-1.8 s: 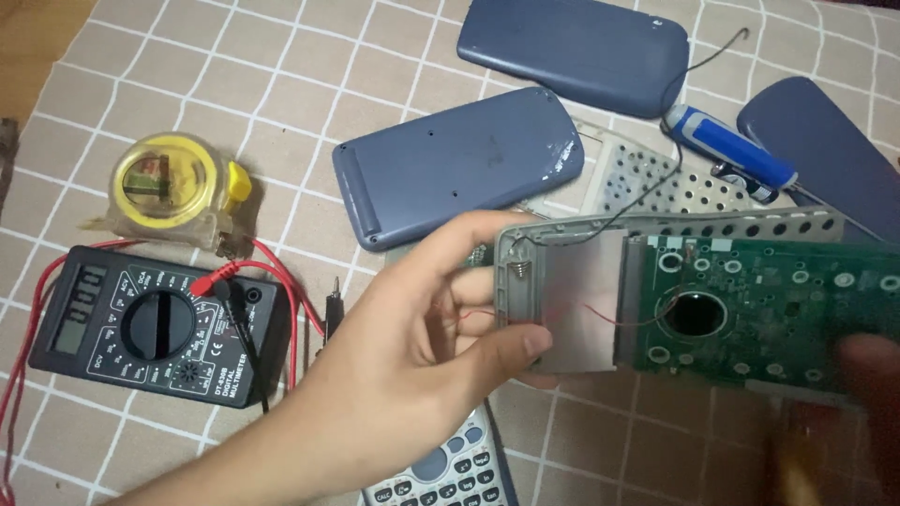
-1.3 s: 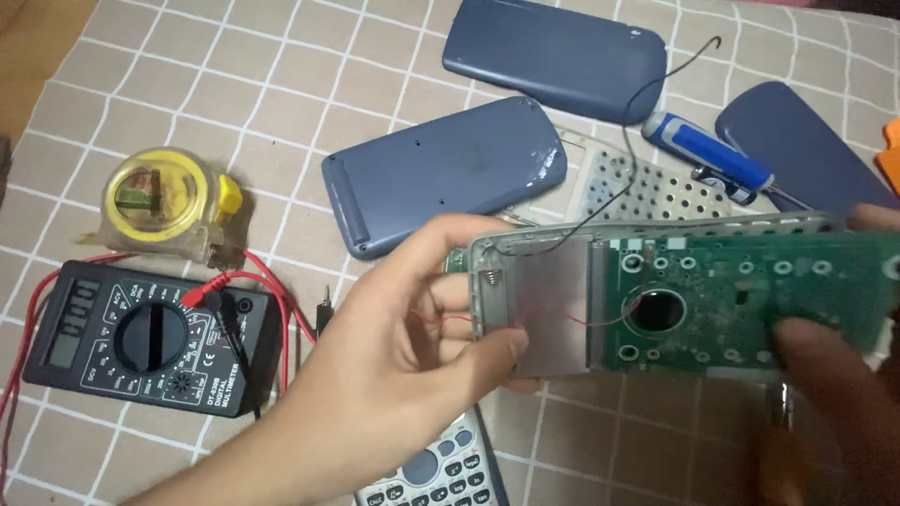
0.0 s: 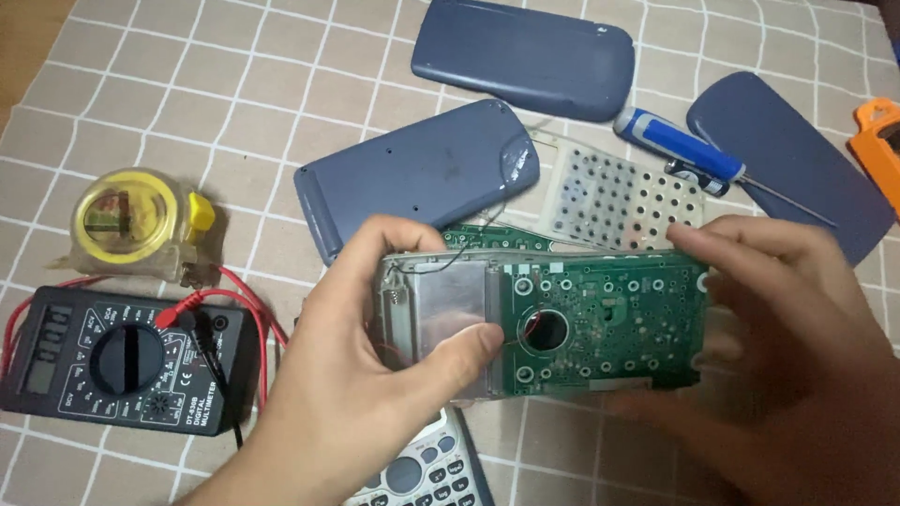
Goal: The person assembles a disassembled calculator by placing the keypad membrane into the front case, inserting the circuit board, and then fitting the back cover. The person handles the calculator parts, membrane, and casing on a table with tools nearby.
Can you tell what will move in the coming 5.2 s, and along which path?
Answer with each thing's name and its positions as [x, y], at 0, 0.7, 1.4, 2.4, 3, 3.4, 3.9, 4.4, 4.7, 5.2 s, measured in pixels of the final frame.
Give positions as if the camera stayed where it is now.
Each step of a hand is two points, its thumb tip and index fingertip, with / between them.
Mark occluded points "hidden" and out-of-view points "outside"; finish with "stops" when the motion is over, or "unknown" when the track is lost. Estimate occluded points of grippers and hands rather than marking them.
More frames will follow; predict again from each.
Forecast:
grey calculator front case: [541, 320] [533, 332] [545, 340] [528, 343] [547, 364] [583, 363] [607, 391] [595, 383] [593, 374] [594, 381]
large green circuit board with display and wires: [570, 323] [559, 336] [567, 347] [555, 349] [565, 370] [596, 368] [627, 392] [610, 383] [609, 375] [604, 379]
left hand: [495, 328]/[447, 265] [500, 334]/[430, 281] [485, 330]/[430, 284] [500, 342]/[432, 291] [518, 362]/[457, 315] [489, 322]/[489, 284] [481, 319]/[494, 297] [462, 293]/[476, 275] [451, 291]/[466, 273] [462, 304]/[477, 286]
right hand: [618, 414]/[679, 226] [620, 420]/[697, 237] [639, 472]/[703, 334] [616, 463]/[658, 345] [606, 472]/[590, 380] [644, 474]/[620, 366] [666, 464]/[620, 332] [663, 466]/[620, 366] [653, 446]/[626, 366] [648, 440]/[615, 372]

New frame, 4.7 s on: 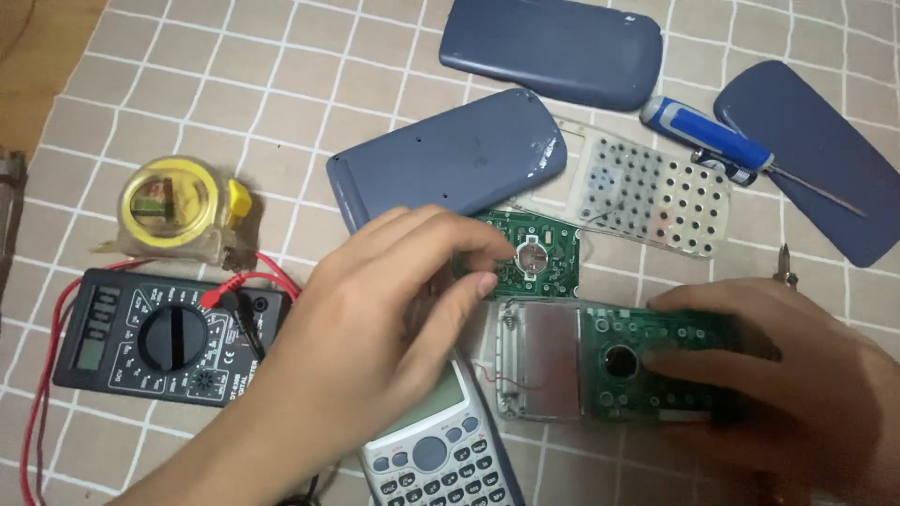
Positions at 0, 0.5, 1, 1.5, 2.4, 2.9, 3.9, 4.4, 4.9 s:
grey calculator front case: [619, 363] [618, 367] [616, 369] [423, 409] [613, 375] [603, 370] [597, 366] stops
large green circuit board with display and wires: [633, 364] [628, 367] [627, 369] [447, 396] [624, 374] [615, 370] stops
blue back cover with screw holes and white scuffs: [447, 159] [447, 159] [447, 159] [447, 159] [447, 159] [447, 159] [447, 159] [445, 148] [440, 140]
left hand: [489, 277]/[503, 260] [501, 290]/[513, 272] [522, 304]/[529, 285] [243, 390]/[253, 366] [523, 313]/[533, 293] [489, 291]/[505, 271] [460, 263]/[475, 244] [414, 291]/[449, 230] [414, 303]/[443, 220]
right hand: [676, 435]/[650, 355] [672, 428]/[641, 361] [659, 432]/[639, 364] [495, 439]/[485, 393] [653, 435]/[633, 370] [638, 443]/[623, 369] [640, 270]/[642, 198] [600, 331]/[553, 278] [596, 337]/[566, 297]

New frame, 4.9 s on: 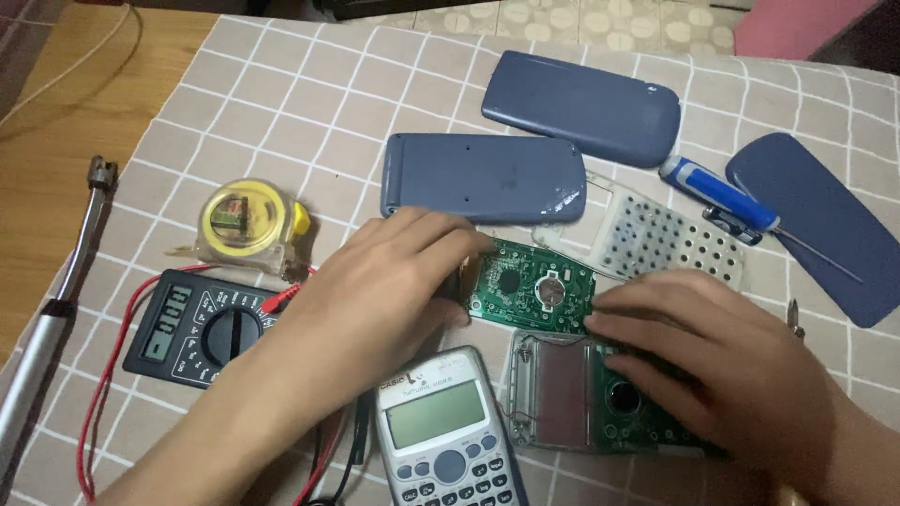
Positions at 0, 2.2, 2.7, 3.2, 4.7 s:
silver scientific calculator: [447, 453] hidden [399, 424] [409, 370] [398, 474]
right hand: [613, 363]/[587, 324] [609, 449]/[572, 311] [608, 459]/[572, 325] [696, 295]/[721, 214] [652, 370]/[639, 336]

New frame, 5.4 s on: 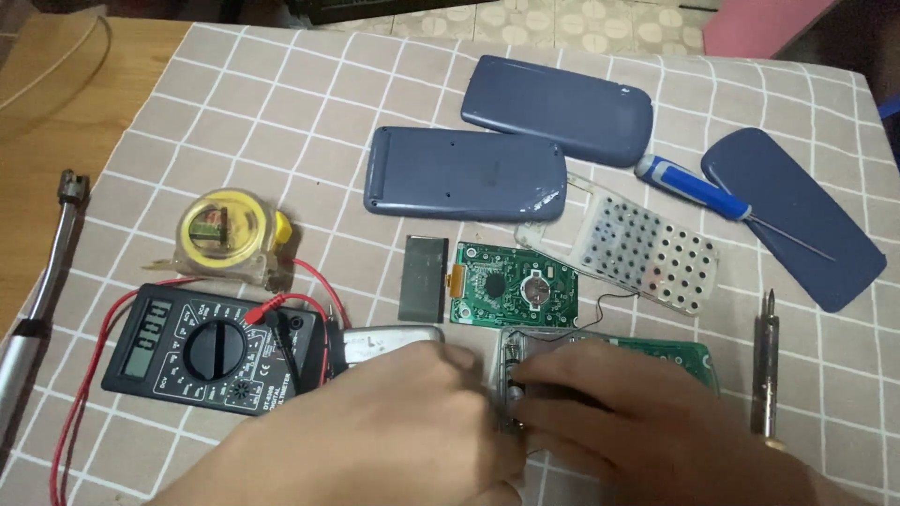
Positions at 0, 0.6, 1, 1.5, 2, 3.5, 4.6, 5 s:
grey calculator front case: [605, 372] [582, 393] [604, 383] [593, 386] [591, 388] [587, 385] [605, 392] [603, 394]
large green circuit board with display and wires: [647, 357] [602, 386] [632, 359] [614, 381] [611, 387] [604, 383] [624, 398] [624, 402]
black AAA battery: [515, 387] [510, 408] [514, 393] [514, 381] [513, 372] [508, 397] stops
left hand: [499, 492]/[461, 480] [509, 393]/[522, 378] [514, 432]/[523, 388] [521, 420]/[552, 338] [528, 417]/[539, 338] [481, 331]/[466, 252] [451, 247]/[462, 209] [468, 231]/[482, 150]
right hand: [546, 425]/[503, 398] [558, 460]/[540, 416] [547, 467]/[552, 450] [618, 449]/[610, 426] [644, 424]/[583, 352] [593, 428]/[604, 405] [611, 426]/[613, 389] [613, 466]/[580, 369]

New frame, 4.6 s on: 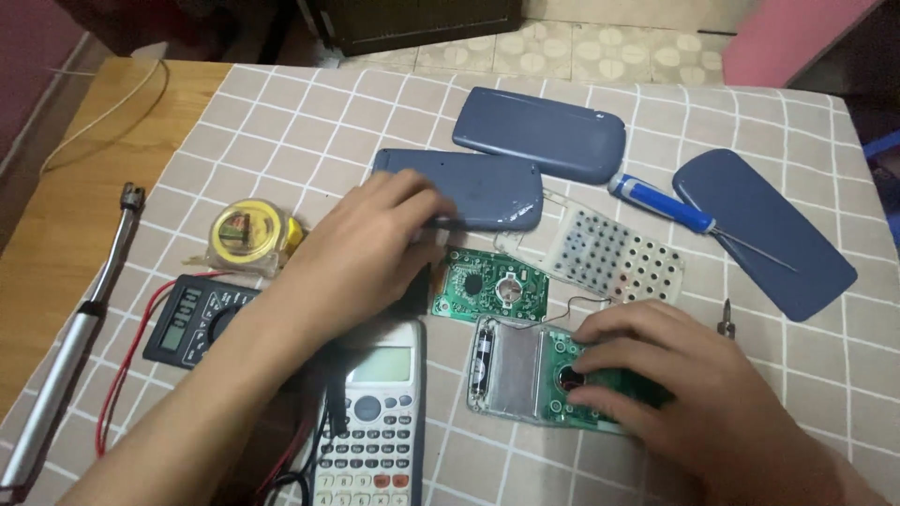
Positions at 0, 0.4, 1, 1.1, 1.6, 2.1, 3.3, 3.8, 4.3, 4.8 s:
grey calculator front case: [565, 377] [568, 382] [553, 385] [552, 385] [554, 394] [554, 394] [538, 377] stops
large green circuit board with display and wires: [577, 379] [583, 386] [567, 388] [566, 388] [583, 399] [583, 399] [561, 379] stops
blue back cover with screw holes and white scuffs: [461, 190] [466, 191] [421, 145] [416, 137] [578, 300] [619, 325] [593, 333] [577, 354] [581, 317] [616, 278]
left hand: [436, 246]/[446, 215] [455, 235]/[469, 166] [380, 157]/[395, 130] [381, 146]/[388, 120] [518, 288]/[549, 280] [603, 319]/[614, 309] outside/[598, 429] [567, 455]/[567, 420] [587, 459]/[587, 441] [461, 168]/[493, 162]
right hand: [572, 409]/[574, 376] [577, 450]/[549, 360] [567, 440]/[538, 371] [566, 440]/[537, 367] [657, 432]/[703, 257] [634, 361]/[601, 276] [640, 354]/[580, 298] [622, 363]/[564, 307] [623, 349]/[602, 270] [646, 308]/[636, 234]

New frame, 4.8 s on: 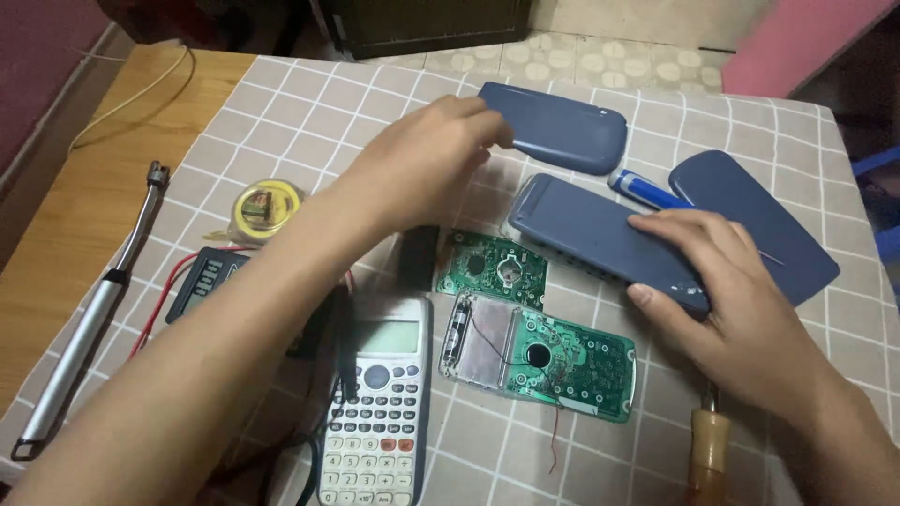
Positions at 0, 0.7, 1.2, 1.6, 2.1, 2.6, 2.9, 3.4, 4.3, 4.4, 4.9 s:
blue back cover with screw holes and white scuffs: [609, 245] [628, 242] [648, 248] stops
blue calculator slide cover: [553, 128] [559, 125] [513, 111] [484, 156] stops
dark blue back cover with ribbed interior: [757, 222] [757, 222] [757, 222] [761, 217] [822, 204] [815, 205] [813, 189] [647, 293] [634, 279] [629, 280] [633, 268]
left hand: [469, 157]/[499, 153] [531, 145]/[540, 106] [437, 121]/[466, 97] [437, 191]/[451, 152] [426, 201]/[437, 179] [426, 215]/[433, 200] [439, 232]/[445, 216] [530, 248]/[545, 228] [534, 268]/[547, 209] [528, 260]/[542, 207] [513, 257]/[538, 214]
right hand: [637, 290]/[630, 224] [618, 308]/[616, 237] [730, 233]/[729, 192] [740, 281]/[767, 190] [853, 231]/[850, 197] [835, 227]/[826, 205] [830, 213]/[824, 189] [681, 305]/[644, 273] [661, 290]/[660, 228] [654, 305]/[657, 227] [675, 264]/[672, 235]

